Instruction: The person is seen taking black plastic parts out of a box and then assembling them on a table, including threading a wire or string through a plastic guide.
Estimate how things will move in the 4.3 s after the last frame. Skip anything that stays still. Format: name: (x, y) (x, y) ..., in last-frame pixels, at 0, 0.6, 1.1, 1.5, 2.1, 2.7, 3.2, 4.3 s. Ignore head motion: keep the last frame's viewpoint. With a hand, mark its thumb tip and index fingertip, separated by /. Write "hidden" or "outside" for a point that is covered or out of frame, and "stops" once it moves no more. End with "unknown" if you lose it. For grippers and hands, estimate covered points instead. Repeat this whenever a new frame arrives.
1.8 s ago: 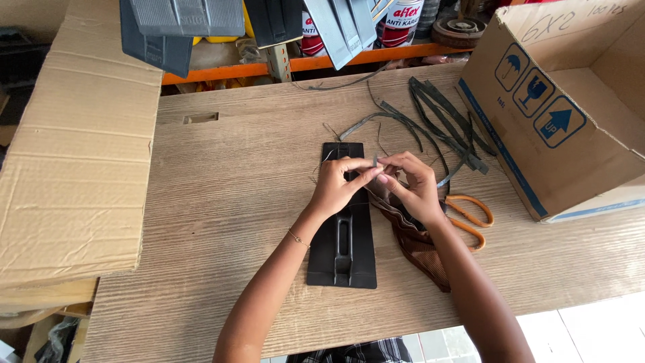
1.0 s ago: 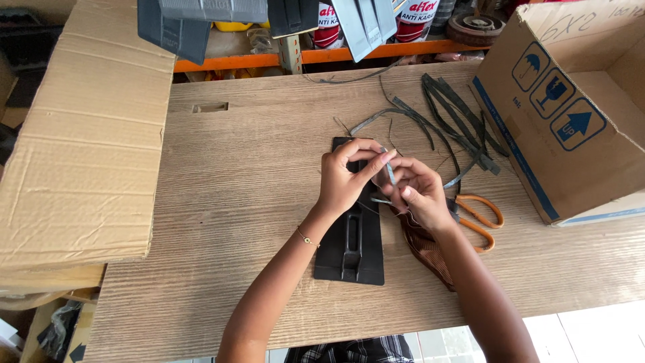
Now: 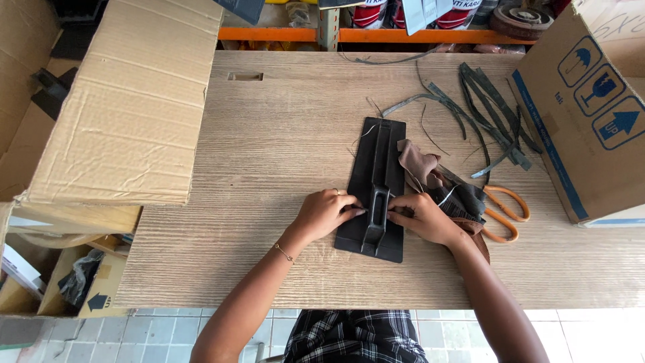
thin grey tie strip: (377, 210) (373, 201) (380, 188) (384, 190) (389, 188) (388, 189) (388, 188) (385, 193)
left hand: (361, 214)/(356, 204) (356, 187)/(353, 188) (380, 187)/(373, 183) (388, 194)/(376, 179) (392, 195)/(382, 180) (394, 194)/(391, 161) (381, 201)/(383, 191) (381, 200)/(378, 197)
right hand: (388, 217)/(385, 211) (400, 212)/(395, 204) (391, 193)/(386, 190) (387, 195)/(386, 189) (384, 195)/(382, 189) (385, 196)/(385, 193) (385, 194)/(385, 188) (387, 202)/(403, 191)

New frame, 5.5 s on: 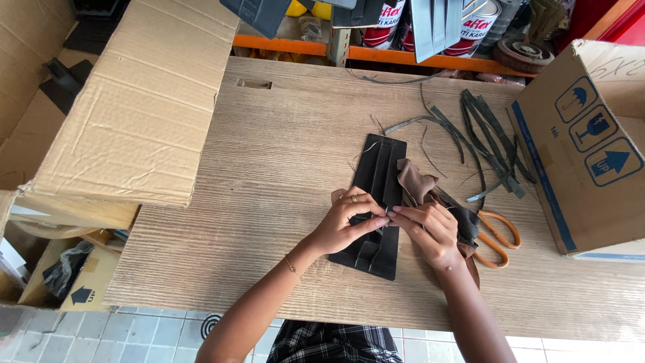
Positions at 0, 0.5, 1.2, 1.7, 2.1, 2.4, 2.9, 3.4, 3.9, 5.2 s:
left hand: (385, 224)/(383, 222) (392, 233)/(388, 225) (386, 227)/(384, 223) (378, 216)/(374, 210) (380, 215)/(376, 212) (383, 220)/(379, 214) (382, 225)/(384, 217) (380, 219)/(373, 213) (378, 217)/(366, 199) (376, 212)/(362, 195)
right hand: (391, 223)/(395, 215) (398, 216)/(399, 222) (397, 222)/(397, 215) (383, 224)/(383, 222) (370, 227)/(374, 222) (373, 221)/(393, 213) (377, 228)/(375, 216) (385, 217)/(385, 208) (391, 211)/(419, 205) (382, 215)/(421, 197)

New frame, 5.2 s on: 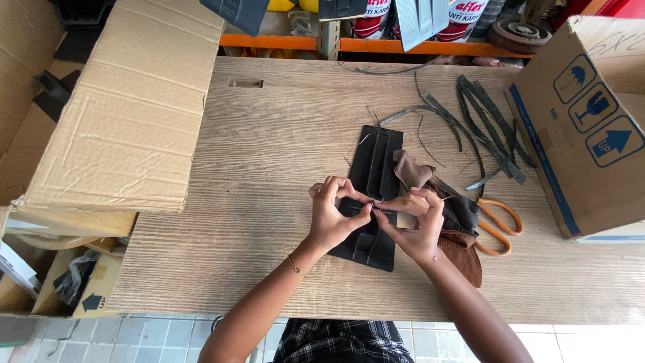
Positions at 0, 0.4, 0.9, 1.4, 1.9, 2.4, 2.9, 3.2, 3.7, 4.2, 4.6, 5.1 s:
black plastic trowel: (372, 197) (372, 197) (372, 197) (372, 197) (372, 197) (372, 197) (372, 197) (372, 197) (372, 197) (372, 197) (372, 197) (366, 174)
left hand: (370, 207)/(355, 190) (376, 206)/(360, 195) (372, 206)/(353, 194) (370, 213)/(351, 194) (375, 209)/(358, 192) (377, 204)/(367, 192) (382, 212)/(378, 197) (381, 212)/(373, 209) (382, 216)/(371, 215) (382, 214)/(372, 212) (382, 250)/(377, 204) (363, 225)/(368, 169)
right hand: (377, 209)/(415, 190) (376, 205)/(409, 204) (378, 206)/(414, 201) (380, 209)/(416, 201) (383, 207)/(415, 201) (382, 201)/(414, 203) (389, 201)/(424, 195) (392, 201)/(422, 196) (393, 205)/(415, 199) (386, 214)/(388, 210) (394, 207)/(392, 205) (360, 244)/(366, 229)

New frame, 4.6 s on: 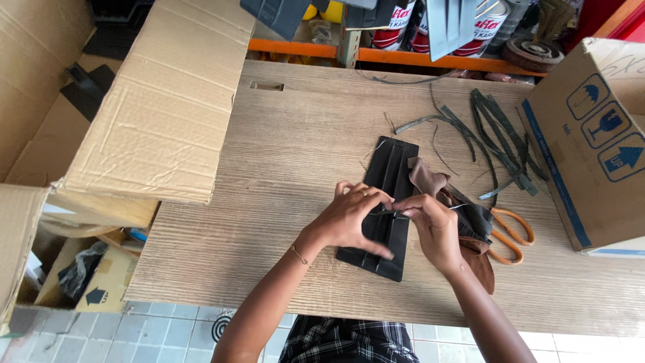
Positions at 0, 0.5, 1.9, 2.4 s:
black plastic trowel: (385, 207) (375, 179) (376, 183) (369, 197)
left hand: (390, 251)/(386, 207) (370, 227)/(378, 174) (353, 229)/(345, 235) (366, 261)/(363, 232)
right hand: (403, 210)/(401, 207) (369, 245)/(374, 231) (371, 256)/(355, 240) (357, 262)/(348, 249)

